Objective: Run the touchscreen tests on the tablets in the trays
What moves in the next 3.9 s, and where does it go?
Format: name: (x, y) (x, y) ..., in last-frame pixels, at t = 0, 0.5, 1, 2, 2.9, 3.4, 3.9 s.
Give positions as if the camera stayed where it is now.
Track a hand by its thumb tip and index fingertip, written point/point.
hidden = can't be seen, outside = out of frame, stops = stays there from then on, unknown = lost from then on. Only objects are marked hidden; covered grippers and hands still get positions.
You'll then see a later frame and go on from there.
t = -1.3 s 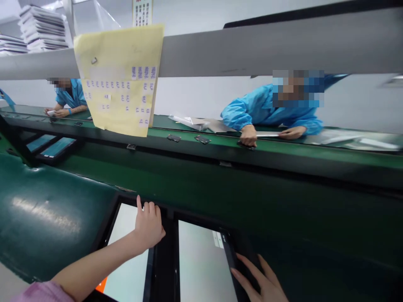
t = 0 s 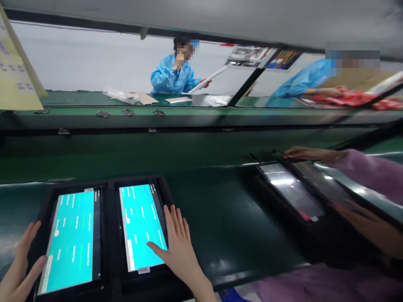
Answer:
black tray with two tablets: (111, 236) (112, 238) (126, 237) stops
right hand: (152, 238)/(167, 208) (166, 235)/(167, 214) (172, 231)/(159, 222) (165, 230)/(163, 214) (166, 230)/(166, 208) (166, 231)/(160, 220) (166, 231)/(159, 223)

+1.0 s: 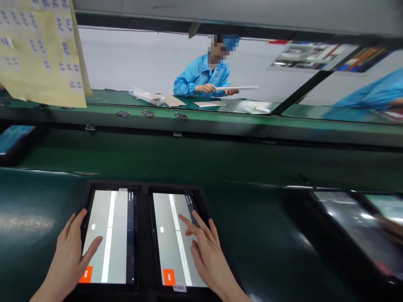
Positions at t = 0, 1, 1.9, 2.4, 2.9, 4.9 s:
black tray with two tablets: (144, 239) (144, 241) (144, 241) (144, 241) (144, 241) (162, 211)
left hand: (98, 237)/(88, 212) (109, 239)/(106, 216) (109, 238)/(106, 215) (110, 240)/(107, 215) (111, 247)/(111, 221) unknown
right hand: (194, 243)/(181, 231) (187, 241)/(186, 224) (187, 241)/(191, 218) (187, 242)/(182, 229) (188, 243)/(180, 232) (175, 169)/(180, 176)

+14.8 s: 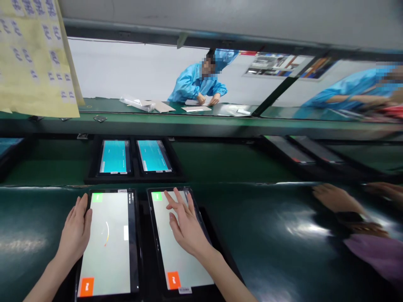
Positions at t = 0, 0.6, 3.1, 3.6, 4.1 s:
black tray with two tablets: (134, 158) (134, 158) (131, 177) (140, 247) (148, 265)
left hand: (91, 211)/(87, 196) (96, 213)/(92, 194) (134, 196)/(127, 194) unknown

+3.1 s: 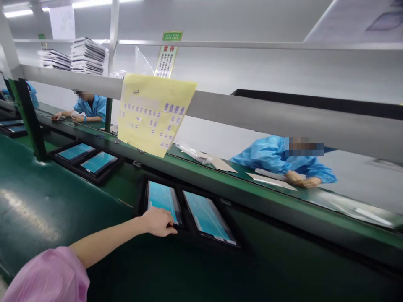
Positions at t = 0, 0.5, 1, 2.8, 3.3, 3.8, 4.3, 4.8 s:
black tray with two tablets: (183, 211) (176, 286) (198, 300) (194, 285) stops

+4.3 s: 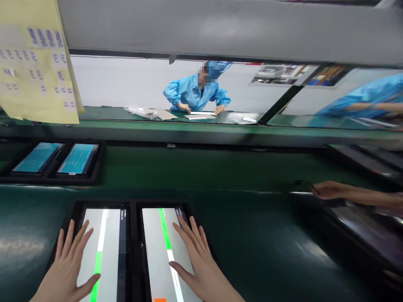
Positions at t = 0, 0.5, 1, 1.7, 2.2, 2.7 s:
black tray with two tablets: (135, 257) (135, 257) (133, 257) (133, 261) (133, 254) (128, 244)
left hand: (98, 268)/(93, 231) (93, 260)/(90, 228) (105, 210)/(103, 209) (109, 221)/(105, 214) (110, 218)/(106, 219) (114, 217)/(108, 218)
right hand: (174, 254)/(174, 224) (176, 247)/(174, 223) (154, 211)/(153, 208) (161, 221)/(159, 212) (163, 212)/(162, 219) (153, 199)/(168, 208)

